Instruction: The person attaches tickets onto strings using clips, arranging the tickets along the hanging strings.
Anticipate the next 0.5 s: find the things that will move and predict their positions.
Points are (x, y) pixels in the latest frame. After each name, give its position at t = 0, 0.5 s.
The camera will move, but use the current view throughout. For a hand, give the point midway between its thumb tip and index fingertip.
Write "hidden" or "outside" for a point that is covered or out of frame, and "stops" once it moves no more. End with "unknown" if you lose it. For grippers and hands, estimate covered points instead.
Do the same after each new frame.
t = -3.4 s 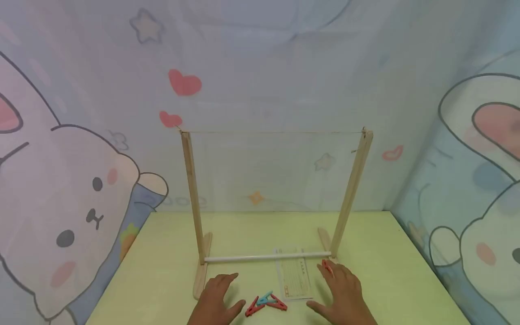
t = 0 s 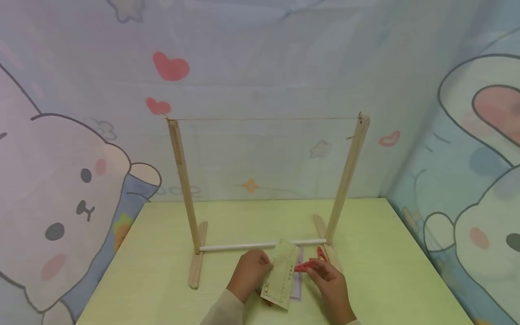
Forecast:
yellow paper ticket: (280, 274) (230, 197)
red plastic clip: (304, 267) (298, 213)
left hand: (269, 258) (220, 199)
right hand: (302, 258) (298, 209)

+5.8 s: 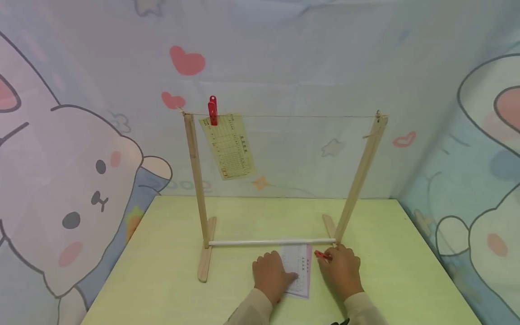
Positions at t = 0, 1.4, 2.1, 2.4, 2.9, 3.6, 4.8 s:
white paper ticket: (297, 268) (292, 270) (290, 270) (290, 272) (286, 266) (268, 185) (265, 157)
red plastic clip: (323, 255) (316, 255) (314, 255) (321, 261) (319, 257) (327, 201) (269, 106)
left hand: (285, 265) (273, 260) (276, 262) (275, 259) (271, 254) (254, 189) (254, 166)
right hand: (315, 251) (308, 250) (307, 251) (309, 253) (314, 246) (325, 196) (274, 107)

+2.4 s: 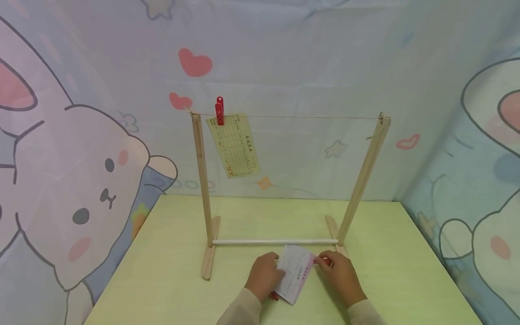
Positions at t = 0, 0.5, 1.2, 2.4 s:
white paper ticket: (292, 272) (289, 265) (272, 184) (270, 157)
red plastic clip: (323, 261) (321, 257) (330, 201) (275, 107)
left hand: (277, 259) (274, 253) (258, 189) (258, 166)
right hand: (311, 254) (316, 247) (328, 197) (279, 109)

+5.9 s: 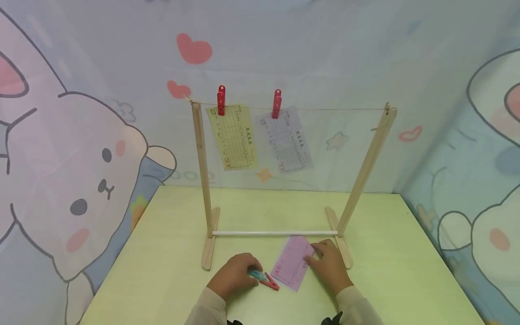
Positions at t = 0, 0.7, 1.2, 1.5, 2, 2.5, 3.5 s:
pink paper ticket: (292, 263) (292, 264) (291, 262) (293, 263) (300, 266) (317, 223) (322, 144)
light blue plastic clip: (258, 274) (257, 267) (260, 265) (260, 263) (257, 255) (257, 210) (314, 99)
left hand: (259, 270) (256, 262) (258, 261) (259, 261) (259, 249) (259, 207) (309, 101)
right hand: (303, 246) (304, 249) (298, 239) (298, 241) (302, 243) (322, 209) (327, 128)

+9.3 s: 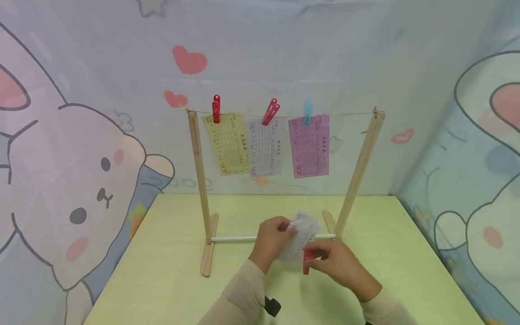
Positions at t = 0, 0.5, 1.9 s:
white paper ticket: (299, 237) (326, 194) (348, 151)
red plastic clip: (307, 260) (360, 156) (355, 109)
left hand: (292, 224) (312, 184) (332, 141)
right hand: (300, 249) (357, 154) (350, 106)

